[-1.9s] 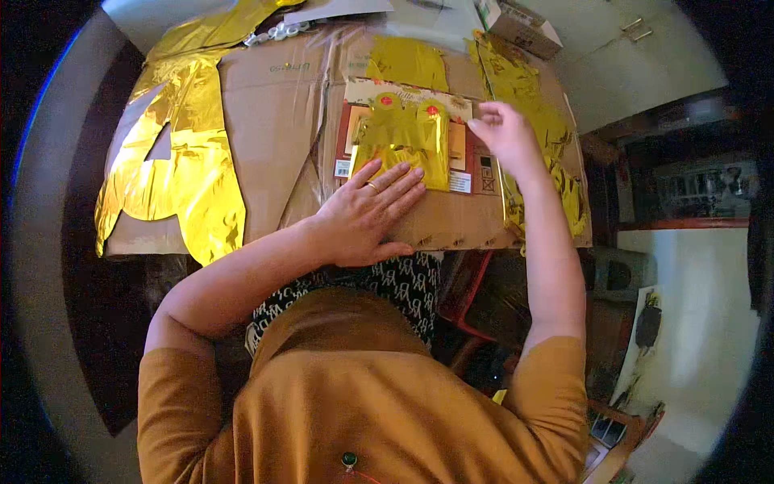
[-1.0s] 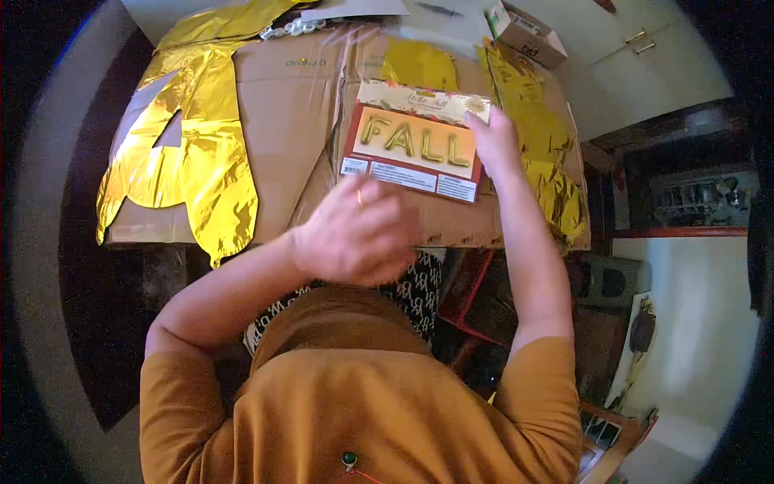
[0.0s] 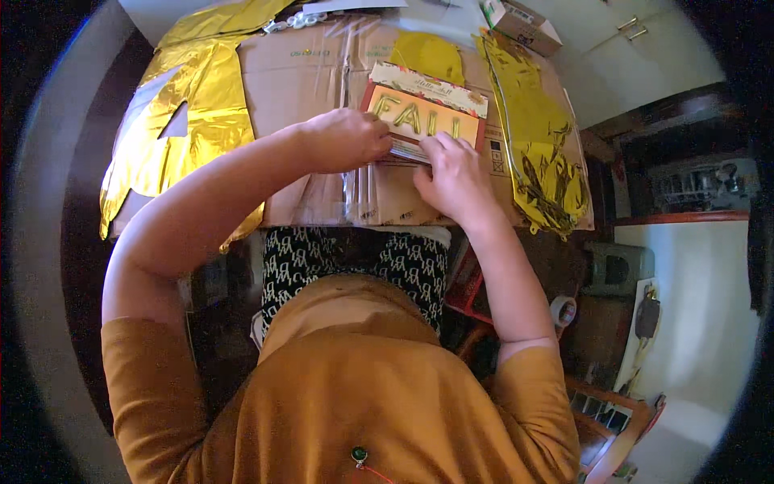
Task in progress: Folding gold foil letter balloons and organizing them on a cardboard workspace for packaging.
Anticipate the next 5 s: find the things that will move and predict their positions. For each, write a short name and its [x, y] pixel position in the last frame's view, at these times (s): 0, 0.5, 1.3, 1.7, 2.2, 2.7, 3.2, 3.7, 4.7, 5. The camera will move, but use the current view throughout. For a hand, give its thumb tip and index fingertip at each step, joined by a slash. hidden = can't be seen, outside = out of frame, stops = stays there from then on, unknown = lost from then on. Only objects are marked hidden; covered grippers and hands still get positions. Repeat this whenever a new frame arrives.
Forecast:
gold foil letter balloon: [428, 58] [421, 56] [406, 180] [395, 184] [393, 189] [366, 224] [382, 237] [387, 247] [381, 297] [404, 201]
FALL packaging card with white back: [423, 117] [432, 120] [466, 206] [467, 209] [462, 213] [432, 267] [380, 297] [380, 309] [379, 322] [409, 259]
left hand: [370, 153]/[374, 143] [392, 146]/[390, 139] [403, 264]/[413, 226] [395, 256]/[400, 210] [346, 259]/[333, 245] [346, 261]/[346, 251] [335, 247]/[333, 229] [344, 254]/[338, 196] [341, 284]/[320, 279] [362, 160]/[334, 160]
right hand: [420, 171]/[427, 150] [411, 154]/[424, 139] [437, 251]/[430, 231] [465, 239]/[453, 234] [470, 242]/[455, 238] [463, 273]/[446, 257] [426, 259]/[424, 240] [436, 268]/[447, 228] [445, 292]/[453, 295] [468, 176]/[473, 179]

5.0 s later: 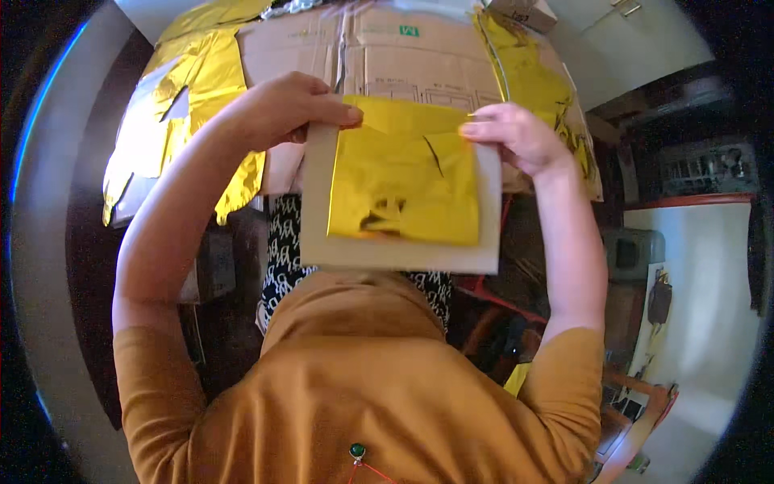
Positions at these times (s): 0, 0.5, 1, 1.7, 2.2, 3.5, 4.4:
gold foil letter balloon: [404, 173] [415, 126] [408, 128] [430, 125] [412, 130] [419, 152] [417, 140]
FALL packaging card with white back: [402, 200] [415, 160] [416, 164] [416, 164] [416, 164] [491, 183] [416, 65]
left hand: [356, 122]/[330, 128] [400, 130]/[398, 79] [407, 140]/[400, 85] [423, 145]/[407, 84] [420, 161]/[406, 94] [404, 174]/[410, 109] [405, 162]/[399, 100]
right hand: [465, 135]/[470, 141] [438, 99]/[451, 102] [411, 119]/[428, 78] [463, 83]/[456, 69] [417, 130]/[432, 89] [539, 239]/[535, 232] [472, 135]/[485, 134]

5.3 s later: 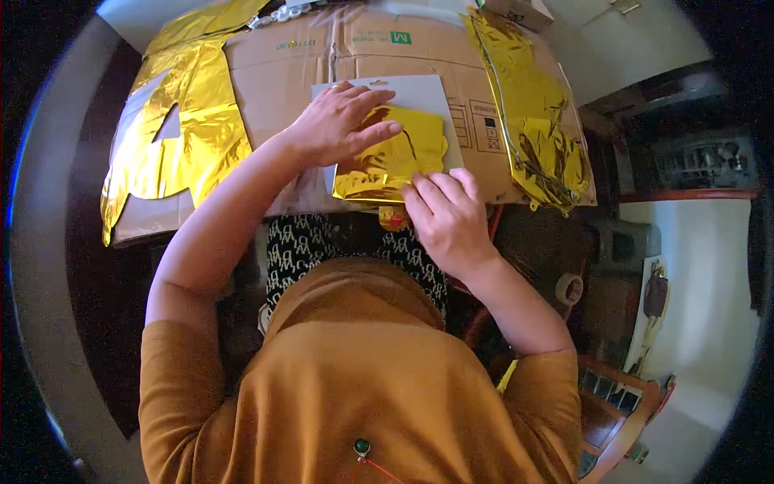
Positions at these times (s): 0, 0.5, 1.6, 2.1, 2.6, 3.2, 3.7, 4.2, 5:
gold foil letter balloon: [392, 155] [401, 159] [406, 169] [405, 174] [413, 162] [390, 159] [385, 158] [380, 157] [378, 162]
FALL packaging card with white back: [409, 97] [409, 97] [409, 97] [409, 97] [409, 97] [409, 97] [409, 97] [409, 97] [424, 119]
left hand: [395, 127]/[387, 93] [372, 96]/[385, 97] [399, 137]/[404, 105] [397, 138]/[401, 111] [389, 210]/[413, 160] [343, 145]/[333, 128] [354, 162]/[327, 126] [333, 114]/[318, 93] [367, 119]/[375, 105]
right hand: [414, 207]/[413, 188] [440, 195]/[437, 184] [456, 211]/[456, 219] [446, 197]/[441, 205] [442, 198]/[435, 212] [434, 191]/[426, 197] [440, 184]/[431, 194] [437, 178]/[432, 185] [440, 176]/[440, 183]

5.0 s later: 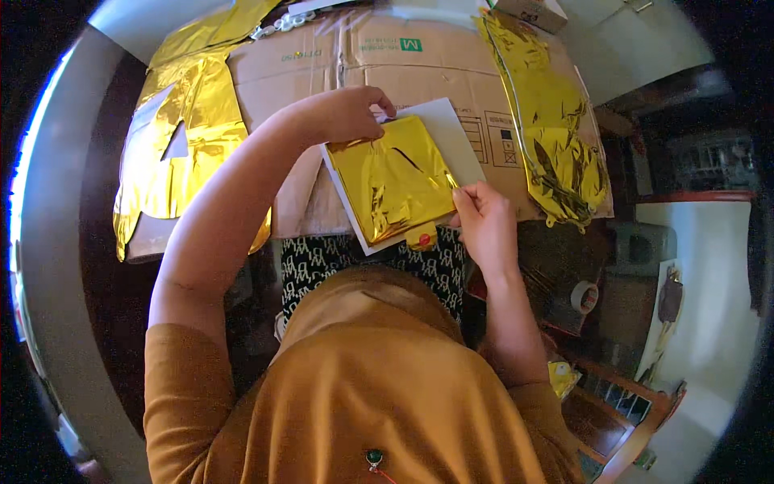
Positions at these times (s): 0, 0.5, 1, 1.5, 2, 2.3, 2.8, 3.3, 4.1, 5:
gold foil letter balloon: [392, 178] [394, 176] [379, 155] [407, 180] [410, 171] [393, 192] [383, 177] [382, 177] [415, 162] [418, 162]
left hand: [379, 133]/[386, 117] [372, 124]/[382, 107] [426, 199]/[447, 180] [408, 155]/[416, 125] [403, 184]/[397, 129] [404, 184]/[398, 125] [379, 212]/[357, 132] [369, 216]/[357, 132] [404, 191]/[386, 124] [393, 188]/[404, 153]
right hand: [455, 192]/[455, 198] [457, 195]/[463, 184] [451, 195]/[457, 179] [449, 197]/[454, 177] [448, 194]/[455, 173] [394, 160]/[401, 112] [389, 169]/[402, 112] [396, 162]/[404, 107] [501, 145]/[500, 117] [464, 171]/[455, 156]

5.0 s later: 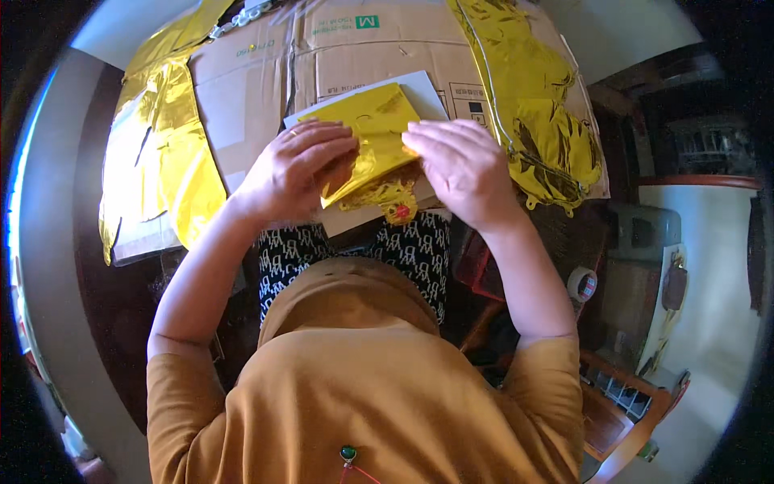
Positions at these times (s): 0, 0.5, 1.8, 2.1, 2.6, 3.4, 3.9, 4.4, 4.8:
gold foil letter balloon: [369, 145] [369, 143] [372, 124] [383, 140] [383, 138] [393, 156] [391, 147] [388, 155] [390, 158]
left hand: [345, 175]/[353, 137] [318, 135]/[333, 113] [335, 134]/[349, 110] [343, 169]/[360, 133] [338, 166]/[360, 133] [380, 208]/[383, 126] [364, 228]/[391, 159] [355, 230]/[386, 164] [352, 228]/[387, 165]
right hand: [424, 150]/[409, 135] [413, 219]/[409, 178] [371, 168]/[375, 146] [409, 228]/[417, 214] [444, 134]/[441, 116] [454, 189]/[447, 147] [441, 198]/[420, 165] [436, 215]/[422, 183] [431, 201]/[424, 181]

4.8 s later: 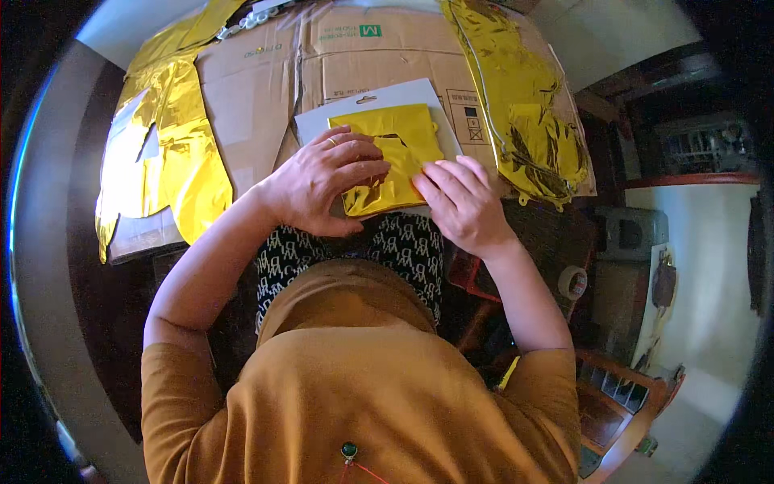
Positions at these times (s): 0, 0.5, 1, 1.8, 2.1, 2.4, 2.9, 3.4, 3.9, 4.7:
gold foil letter balloon: [392, 157] [390, 129] [385, 122] [382, 128] [382, 130] [381, 127] [382, 126] [382, 129] [394, 132] [398, 154]
left hand: [355, 224]/[389, 163] [354, 138]/[364, 121] [347, 123]/[352, 108] [347, 127]/[352, 113] [347, 128]/[352, 114] [345, 127]/[352, 113] [347, 132]/[353, 120] [346, 138]/[358, 120] [348, 156]/[367, 129] [357, 210]/[384, 165]
right hand: [430, 198]/[423, 178] [456, 132]/[464, 102] [388, 170]/[398, 143] [384, 166]/[404, 128] [391, 155]/[417, 113] [394, 151]/[416, 124] [398, 157]/[415, 134] [397, 151]/[412, 129] [450, 180]/[469, 155] [452, 183]/[442, 163]

